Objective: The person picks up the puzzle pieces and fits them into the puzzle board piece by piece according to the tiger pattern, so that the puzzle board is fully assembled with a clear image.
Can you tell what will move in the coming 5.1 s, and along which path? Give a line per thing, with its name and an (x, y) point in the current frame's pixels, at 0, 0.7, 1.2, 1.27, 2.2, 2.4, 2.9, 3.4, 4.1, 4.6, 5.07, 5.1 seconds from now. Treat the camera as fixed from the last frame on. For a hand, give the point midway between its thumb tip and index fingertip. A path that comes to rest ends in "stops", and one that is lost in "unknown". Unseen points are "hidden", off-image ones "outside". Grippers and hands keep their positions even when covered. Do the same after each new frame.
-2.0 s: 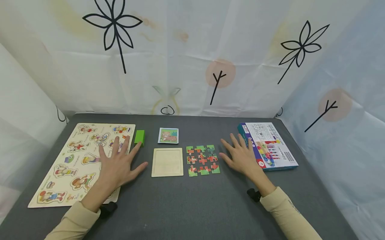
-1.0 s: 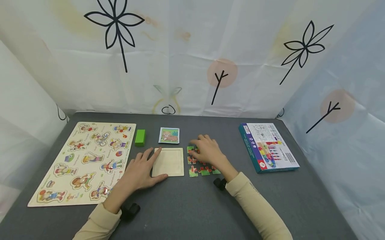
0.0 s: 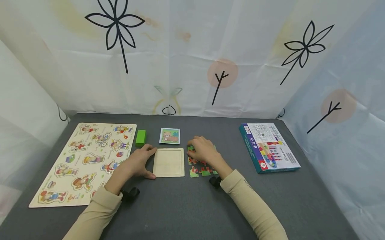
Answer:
green and orange corner puzzle piece: (191, 149) (189, 147) (174, 148) (172, 150) (164, 154) stops
right hand: (186, 150) (183, 147) (168, 151) (166, 151) (162, 155) (160, 155) (158, 155) (158, 153) (184, 144) (199, 149) stops

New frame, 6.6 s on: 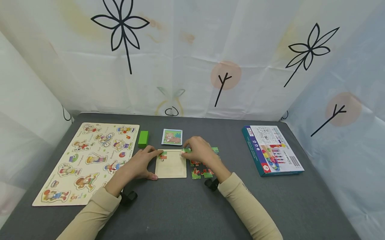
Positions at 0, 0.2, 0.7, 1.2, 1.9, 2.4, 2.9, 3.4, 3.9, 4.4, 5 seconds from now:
green edge puzzle piece: (187, 151) (180, 151) (171, 153) stops
right hand: (181, 153) (174, 155) (165, 155) (165, 155) (165, 157) (165, 157) (172, 151) (200, 148) (211, 149) (211, 152) (210, 151)

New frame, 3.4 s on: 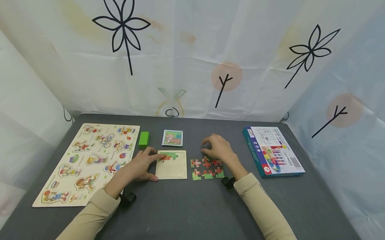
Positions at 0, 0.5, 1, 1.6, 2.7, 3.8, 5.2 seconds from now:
green corner puzzle piece: (215, 151) (215, 151) (215, 150) (215, 150) (207, 149) (178, 154) (180, 155)
right hand: (201, 149) (212, 150) (211, 153) (210, 152) (202, 150) (173, 155) (175, 157)

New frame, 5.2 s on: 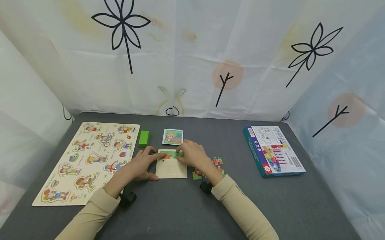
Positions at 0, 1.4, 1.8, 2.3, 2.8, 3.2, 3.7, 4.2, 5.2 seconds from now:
orange and white tiger-face puzzle piece: (195, 161) (195, 161) (196, 161) (195, 161) (193, 159) (183, 159) (166, 161) (163, 162) (163, 162)
right hand: (175, 157) (188, 161) (189, 164) (190, 163) (188, 162) (178, 163) (161, 165) (159, 165) (164, 165)

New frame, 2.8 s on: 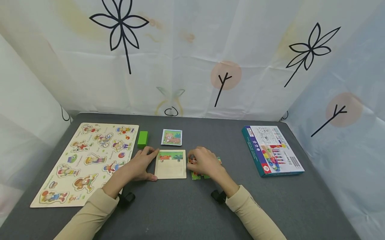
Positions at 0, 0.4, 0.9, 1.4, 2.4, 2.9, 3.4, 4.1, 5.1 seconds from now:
orange and white tiger-face puzzle piece: (192, 159) (182, 159) (165, 161) stops
right hand: (187, 162) (177, 164) (160, 165) (158, 165) (163, 165) (161, 164) (164, 165) (183, 162) (203, 163)

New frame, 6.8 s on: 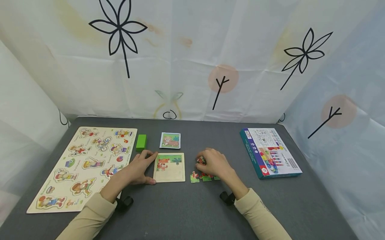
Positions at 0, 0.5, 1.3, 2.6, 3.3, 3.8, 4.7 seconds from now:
orange tiger center puzzle piece: (202, 161) (193, 159) (171, 163) (169, 165) stops
right hand: (195, 164) (186, 163) (165, 167) (167, 168) (167, 168) (177, 161) (209, 162)

